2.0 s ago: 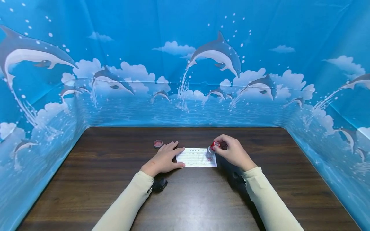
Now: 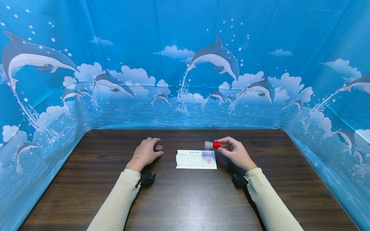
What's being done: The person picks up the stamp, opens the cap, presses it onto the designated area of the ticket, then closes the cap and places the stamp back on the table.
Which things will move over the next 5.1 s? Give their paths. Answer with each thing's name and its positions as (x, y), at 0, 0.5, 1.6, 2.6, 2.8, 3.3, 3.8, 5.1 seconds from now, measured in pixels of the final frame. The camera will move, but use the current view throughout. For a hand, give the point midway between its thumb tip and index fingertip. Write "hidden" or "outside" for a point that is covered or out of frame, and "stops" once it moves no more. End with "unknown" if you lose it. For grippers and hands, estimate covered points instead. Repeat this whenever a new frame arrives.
red-handled stamp: (213, 146) (213, 145) (206, 145) (201, 147) stops
round gray stamp cap: (158, 146) (159, 145) (180, 144) (187, 147) (188, 147) stops
left hand: (157, 146) (156, 145) (177, 145) (184, 150) (185, 150) stops
right hand: (213, 146) (213, 146) (206, 146) (201, 148) (201, 148) (200, 149) stops

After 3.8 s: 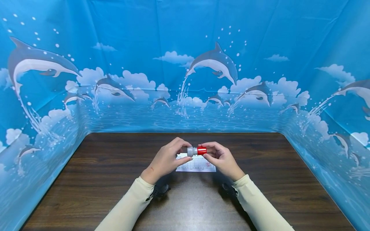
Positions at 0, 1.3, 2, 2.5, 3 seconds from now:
red-handled stamp: (198, 151) (197, 151) (199, 149) (211, 142) (221, 145)
round gray stamp cap: (190, 151) (189, 151) (191, 150) (204, 142) (217, 148)
left hand: (187, 153) (187, 153) (188, 151) (180, 149) (178, 156)
right hand: (198, 152) (197, 152) (198, 149) (211, 142) (219, 142)

